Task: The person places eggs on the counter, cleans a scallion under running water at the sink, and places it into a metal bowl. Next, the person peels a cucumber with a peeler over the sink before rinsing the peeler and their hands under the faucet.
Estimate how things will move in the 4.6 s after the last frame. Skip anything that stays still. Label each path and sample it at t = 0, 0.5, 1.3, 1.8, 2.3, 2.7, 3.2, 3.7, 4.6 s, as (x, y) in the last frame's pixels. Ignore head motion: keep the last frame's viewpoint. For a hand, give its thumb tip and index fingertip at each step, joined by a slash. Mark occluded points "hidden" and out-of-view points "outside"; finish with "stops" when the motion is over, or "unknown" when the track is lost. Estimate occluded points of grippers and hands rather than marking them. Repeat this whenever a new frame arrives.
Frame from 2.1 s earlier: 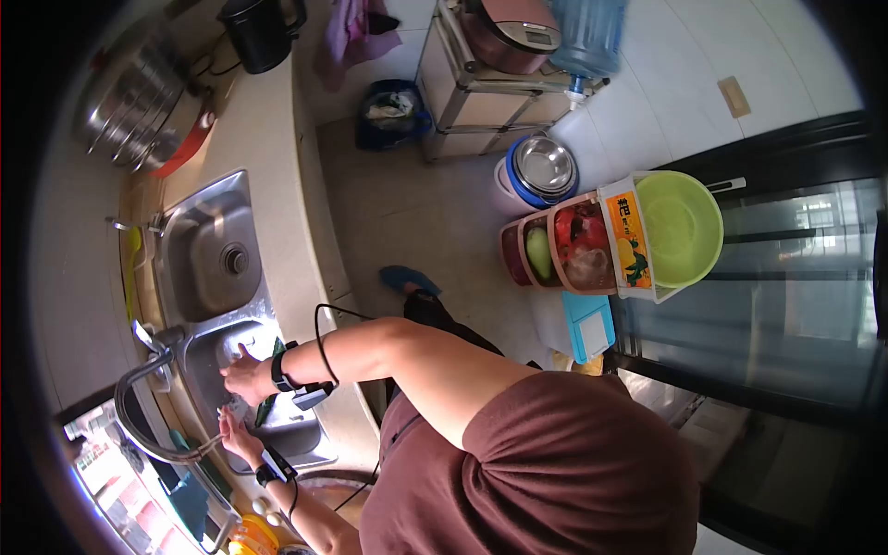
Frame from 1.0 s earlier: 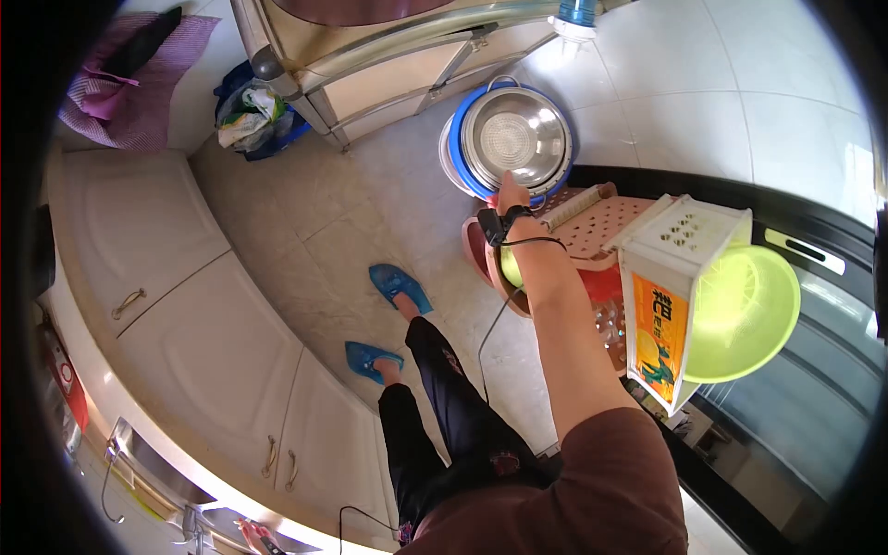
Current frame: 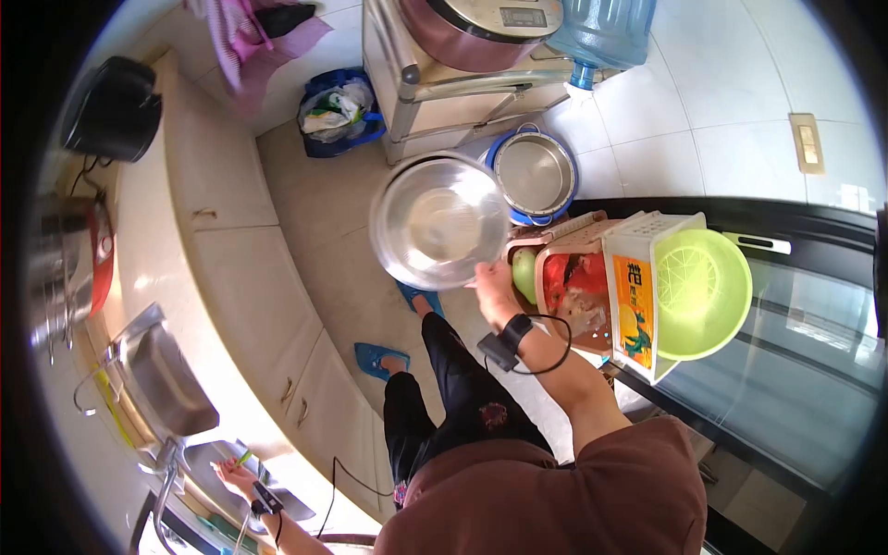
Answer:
perforated steel colander bowl: (443, 222) (209, 494) (222, 501) (213, 461) (205, 456) (212, 469) (217, 458) (227, 499) (214, 505)
solid steel bowl: (436, 219) (200, 522) (180, 548) (274, 305) (529, 172) (531, 171) (492, 219) hidden hidden
green scallion: (246, 456) (253, 482) (269, 524) (277, 513) (284, 503) (289, 499) (296, 494) (305, 530) outside
left hand: (214, 463)/(217, 462) (217, 497)/(217, 480) (227, 501)/(243, 503) (251, 500)/(228, 483) (228, 490)/(237, 490) (236, 501)/(250, 507) (240, 495)/(253, 498) (257, 525)/(263, 524) (250, 536)/(244, 533)
right hand: (478, 265)/(474, 265) (241, 441)/(249, 435) (185, 476)/(157, 481) (355, 313)/(354, 321) (506, 203)/(521, 214) (513, 195)/(525, 199) (338, 255)/(338, 261) (202, 485)/(215, 467) (198, 486)/(191, 477)

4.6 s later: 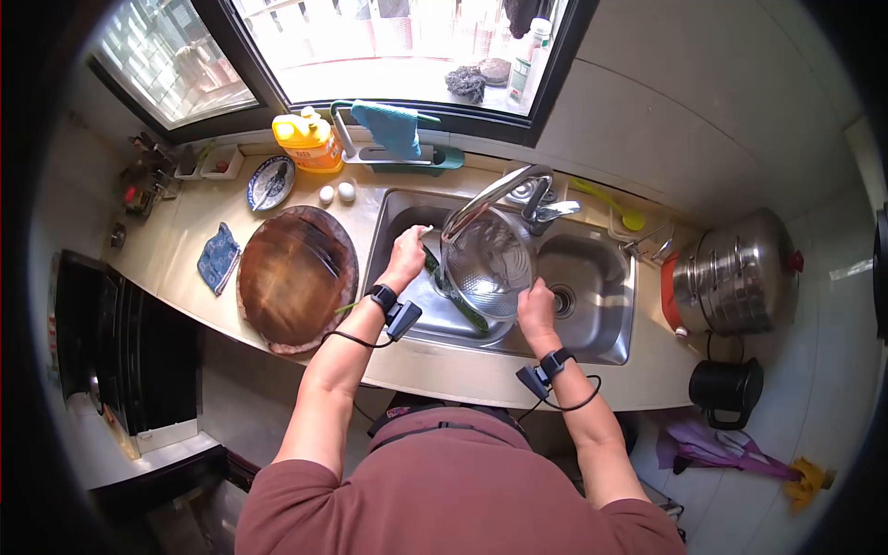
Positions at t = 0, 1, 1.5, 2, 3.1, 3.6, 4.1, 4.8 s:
perforated steel colander bowl: (488, 261) (574, 300) (565, 302) stops
green scallion: (350, 305) (476, 275) (591, 287) (564, 302) hidden (561, 299) stops
left hand: (420, 238)/(424, 230) (495, 260)/(500, 253) (584, 285)/(592, 280) (546, 299)/(542, 286) (429, 255)/(420, 253) (424, 260)/(420, 255) (429, 277)/(424, 283) (447, 303)/(451, 307)
right hand: (526, 287)/(534, 284) (591, 322)/(590, 325) (584, 313)/(604, 285) (575, 311)/(581, 293) (533, 244)/(539, 226) (563, 240)/(565, 232) (555, 187)/(557, 177) (548, 178)/(557, 189)

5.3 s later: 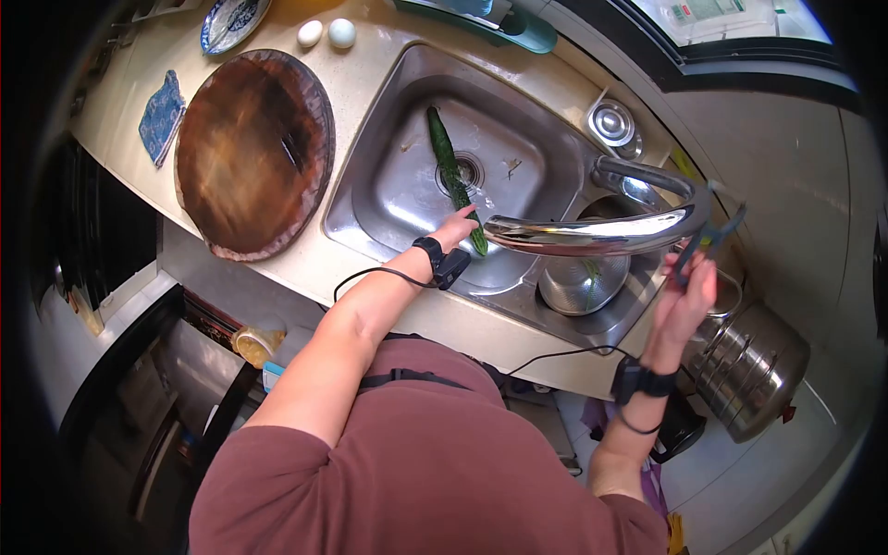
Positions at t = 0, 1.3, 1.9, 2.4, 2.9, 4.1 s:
long green cucumber: (452, 180) (440, 187) (430, 224) (448, 232) (426, 245) (409, 259)
dark Y-shaped peeler: (705, 236) (526, 274) (509, 270) (479, 203) (537, 244) (459, 253)
left hand: (473, 222)/(477, 209) (436, 209)/(447, 213) (397, 280)/(417, 245) (451, 300)/(453, 256) (351, 245)/(408, 247) (400, 300)/(387, 279)
right hand: (710, 260)/(694, 251) (516, 282)/(510, 272) (513, 285)/(513, 287) (443, 240)/(461, 231) (477, 284)/(496, 258) (486, 276)/(501, 259)

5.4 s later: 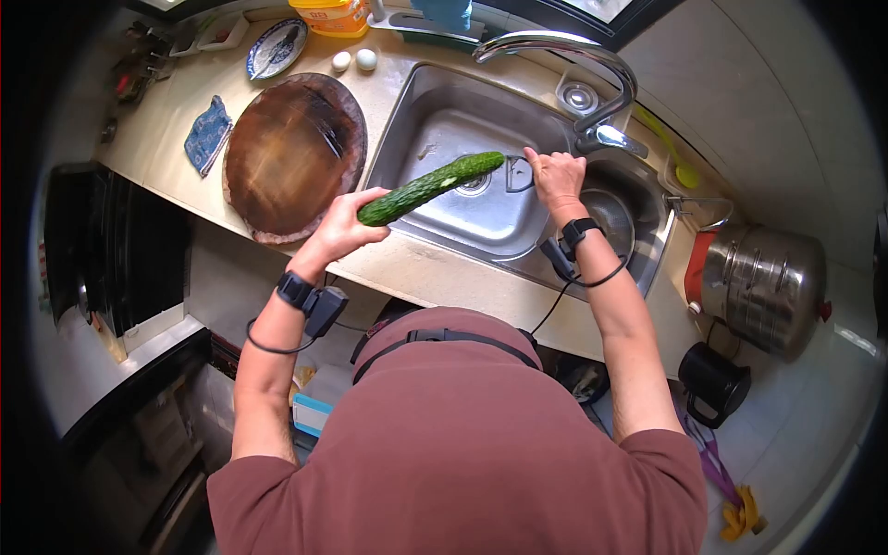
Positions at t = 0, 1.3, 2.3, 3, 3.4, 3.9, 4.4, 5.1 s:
dark Y-shaped peeler: (523, 172) (477, 173) (466, 188) (438, 204) (520, 172) (454, 198) (540, 167) (542, 168)
left hand: (388, 229)/(394, 207) (415, 226)/(415, 212) (417, 225)/(416, 208) (428, 230)/(431, 203) (406, 238)/(413, 214) (412, 234)/(414, 213) (395, 245)/(410, 204) (393, 251)/(406, 205)
right hand: (525, 154)/(541, 170) (491, 169)/(503, 181) (470, 206)/(471, 174) (444, 186)/(457, 186) (524, 166)/(535, 170) (457, 172)/(468, 171) (540, 156)/(551, 161) (545, 157)/(552, 163)

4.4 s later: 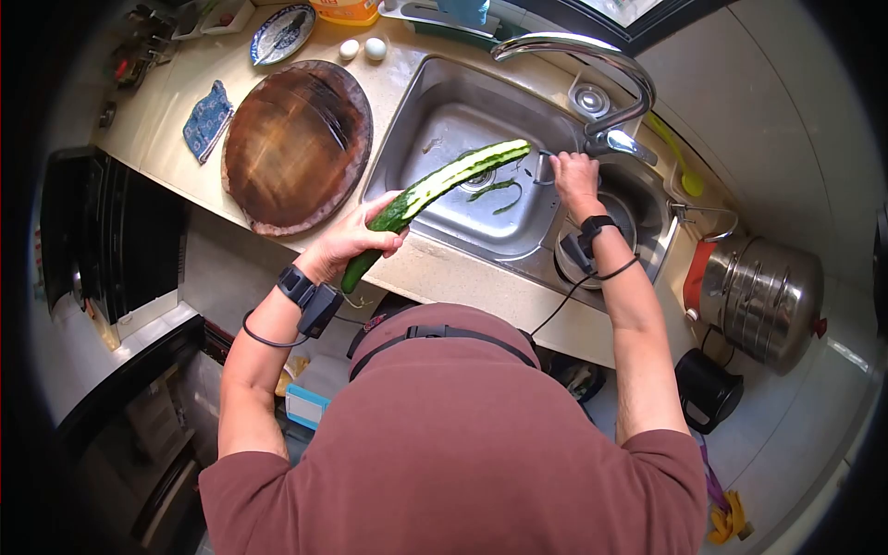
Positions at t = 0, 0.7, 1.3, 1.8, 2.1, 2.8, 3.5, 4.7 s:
long green cucumber: (420, 194) (422, 200) (427, 204) (424, 197) (437, 213) (437, 197) (427, 192) (424, 179)
dark Y-shaped peeler: (548, 168) (550, 170) (543, 171) (535, 172) (443, 207) (511, 168) (558, 165) (443, 183)
left hand: (403, 246)/(418, 202) (400, 251)/(414, 202) (410, 251)/(429, 203) (405, 238)/(416, 224) (430, 230)/(453, 206) (419, 218)/(449, 196) (397, 184)/(442, 195) (402, 167)/(415, 157)
right hand: (550, 157)/(559, 162) (554, 159)/(560, 165) (493, 161)/(507, 164) (538, 159)/(546, 166) (447, 189)/(462, 189) (519, 147)/(528, 154) (562, 130)/(550, 160) (454, 171)/(463, 179)

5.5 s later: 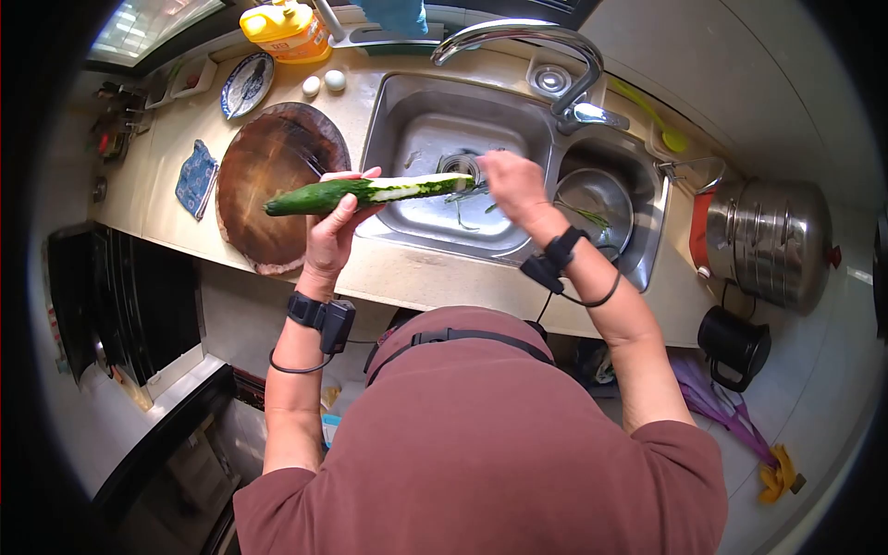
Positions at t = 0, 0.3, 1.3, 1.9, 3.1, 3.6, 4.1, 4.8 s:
long green cucumber: (372, 191) (362, 194) (352, 190) (346, 199) (341, 197) (352, 201) (365, 198) (356, 193)
dark Y-shaped peeler: (475, 178) (455, 177) (489, 178) (449, 172) (474, 178) (475, 185) (394, 200) (425, 196)
left hand: (350, 195)/(359, 173) (332, 194)/(348, 173) (291, 194)/(314, 168) (371, 195)/(375, 184) (352, 192)/(355, 179) (327, 202)/(352, 179) (347, 188)/(364, 180) (334, 196)/(350, 177)
right hand: (480, 162)/(486, 169) (459, 164)/(469, 172) (487, 148)/(468, 168) (461, 164)/(471, 173) (467, 154)/(452, 170) (466, 162)/(467, 185) (401, 185)/(419, 188) (435, 178)/(451, 184)

